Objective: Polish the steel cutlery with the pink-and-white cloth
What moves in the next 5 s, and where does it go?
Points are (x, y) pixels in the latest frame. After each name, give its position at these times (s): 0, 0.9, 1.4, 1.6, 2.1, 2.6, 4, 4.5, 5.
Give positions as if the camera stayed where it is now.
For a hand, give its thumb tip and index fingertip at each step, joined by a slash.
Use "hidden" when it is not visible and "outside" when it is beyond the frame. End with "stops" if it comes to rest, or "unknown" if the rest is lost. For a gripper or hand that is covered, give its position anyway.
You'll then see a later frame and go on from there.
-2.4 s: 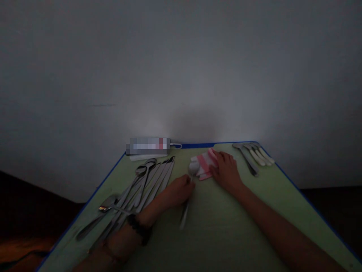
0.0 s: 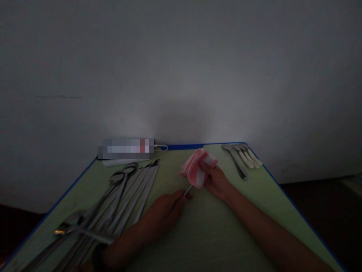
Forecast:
pink-and-white striped cloth: (197, 167) (200, 166) (199, 165) (206, 159) (195, 169) hidden hidden (184, 180) (213, 156)
long-handled steel spoon: (184, 195) (186, 193) (185, 190) (188, 187) (185, 191) (201, 186) (195, 175) (192, 169) (200, 183)
left hand: (185, 199)/(190, 201) (185, 199)/(190, 203) (185, 195)/(185, 205) (186, 195)/(184, 207) (186, 195)/(189, 203) (189, 210)/(188, 222) (188, 200)/(185, 211) (184, 198)/(179, 217) (189, 209)/(183, 224)
right hand: (201, 165)/(199, 161) (206, 163)/(197, 171) (204, 162)/(199, 170) (208, 158)/(206, 169) (200, 165)/(195, 171) unknown

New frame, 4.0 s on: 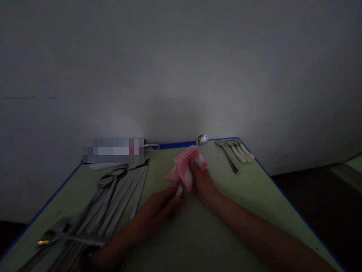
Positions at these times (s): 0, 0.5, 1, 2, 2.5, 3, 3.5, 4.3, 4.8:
pink-and-white striped cloth: hidden (176, 179) (205, 153) (202, 157) (203, 153) (198, 159) (202, 156) (200, 158) (200, 160)
long-handled steel spoon: (187, 173) (183, 167) (192, 181) (184, 173) (186, 179) (182, 183) (183, 179) (181, 177) (182, 182)
left hand: (180, 199)/(177, 209) (177, 197)/(172, 216) (181, 207)/(176, 223) (175, 190)/(180, 177) (177, 194)/(182, 180) (177, 194)/(185, 182) (175, 195)/(182, 179) (171, 191)/(177, 179) (175, 194)/(178, 186)

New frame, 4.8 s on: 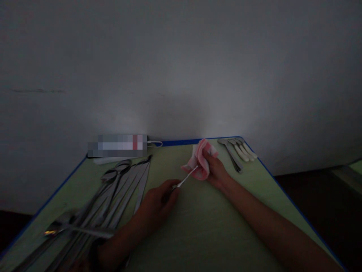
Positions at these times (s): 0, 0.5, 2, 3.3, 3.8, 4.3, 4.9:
pink-and-white striped cloth: (204, 158) (204, 160) hidden (198, 165) (200, 160) (202, 156) (198, 154)
long-handled steel spoon: (185, 179) (188, 177) (186, 181) (184, 183) (193, 181) (193, 174) (193, 172)
left hand: (178, 191)/(181, 183) (179, 190)/(174, 203) (180, 194)/(184, 195) (179, 192)/(184, 197) (183, 205)/(189, 209) (179, 197)/(185, 202) (182, 198)/(185, 206)

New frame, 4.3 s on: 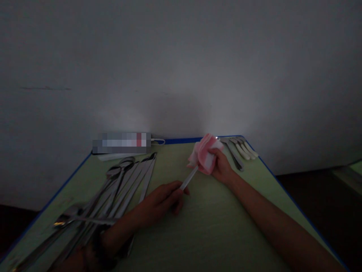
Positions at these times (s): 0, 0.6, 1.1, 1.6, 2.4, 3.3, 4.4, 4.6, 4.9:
pink-and-white striped cloth: (204, 153) (201, 152) (191, 160) (180, 169) (196, 153) (216, 134) (191, 163) (195, 159) (208, 146)
long-handled steel spoon: (196, 170) (195, 168) (191, 165) (190, 157) (188, 169) (192, 164) (189, 173) (190, 173) (194, 168)
left hand: (182, 192)/(188, 198) (185, 194)/(188, 201) (184, 187)/(181, 202) (182, 181)/(180, 197) (183, 184)/(186, 190) (181, 181)/(181, 195) (184, 184)/(185, 196) stops
right hand: (207, 149)/(202, 148) (208, 147)/(204, 148) (197, 156)/(193, 159) (186, 166)/(183, 167) (202, 150)/(202, 146) (224, 131)/(218, 133) (200, 156)/(194, 166) (205, 151)/(198, 158) (214, 141)/(211, 144)

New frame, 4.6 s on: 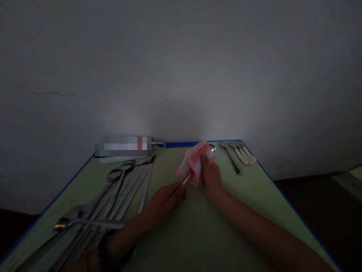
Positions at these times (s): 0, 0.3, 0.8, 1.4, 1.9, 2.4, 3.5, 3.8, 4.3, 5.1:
pink-and-white striped cloth: (194, 162) (207, 150) (198, 160) (205, 151) (194, 160) (192, 183) (184, 197) stops
long-handled steel spoon: (189, 177) (193, 172) (191, 176) (192, 174) (189, 174) (179, 154) (219, 167) (219, 165) (222, 159) (222, 159)
left hand: (184, 187)/(183, 200) (184, 188)/(184, 200) (184, 189)/(184, 202) (184, 190)/(181, 204) (183, 189)/(180, 201) (172, 171)/(173, 184) (201, 175)/(198, 178) (215, 163)/(215, 151) (218, 156)/(218, 146) (218, 156)/(218, 149)
right hand: (204, 156)/(197, 162) (213, 146)/(210, 148) (206, 152)/(198, 158) (214, 143)/(209, 148) (203, 153)/(198, 166) (195, 173)/(193, 176) (219, 166)/(218, 166) (224, 174)/(220, 172) (232, 171)/(223, 165) (232, 165)/(230, 160)

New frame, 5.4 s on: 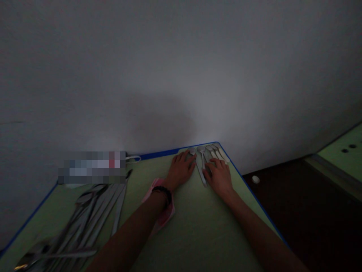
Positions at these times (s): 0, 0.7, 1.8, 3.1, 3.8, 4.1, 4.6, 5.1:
pink-and-white striped cloth: (160, 206) (160, 206) (160, 206) (160, 206) (160, 206) (160, 206) (157, 220) (154, 230)
steel spoon: (55, 255) (55, 255) (55, 255) (61, 249) (105, 237) (109, 222) (106, 216) (106, 216)
long-handled steel spoon: (90, 212) (90, 212) (90, 212) (90, 212) (90, 212) (86, 215) (79, 222) (71, 230)
left hand: (195, 164)/(196, 155) (195, 164)/(197, 155) (85, 197)/(86, 199) (71, 255)/(77, 251) (110, 234)/(116, 239) (107, 207)/(123, 204) (94, 221)/(82, 228) (79, 225)/(70, 236)
right hand: (205, 170)/(206, 165) (208, 167)/(208, 164) (146, 190)/(147, 192) (148, 191)/(148, 193) (147, 191)/(148, 192) (147, 190)/(148, 192) (122, 223)/(135, 211) (129, 221)/(133, 208)

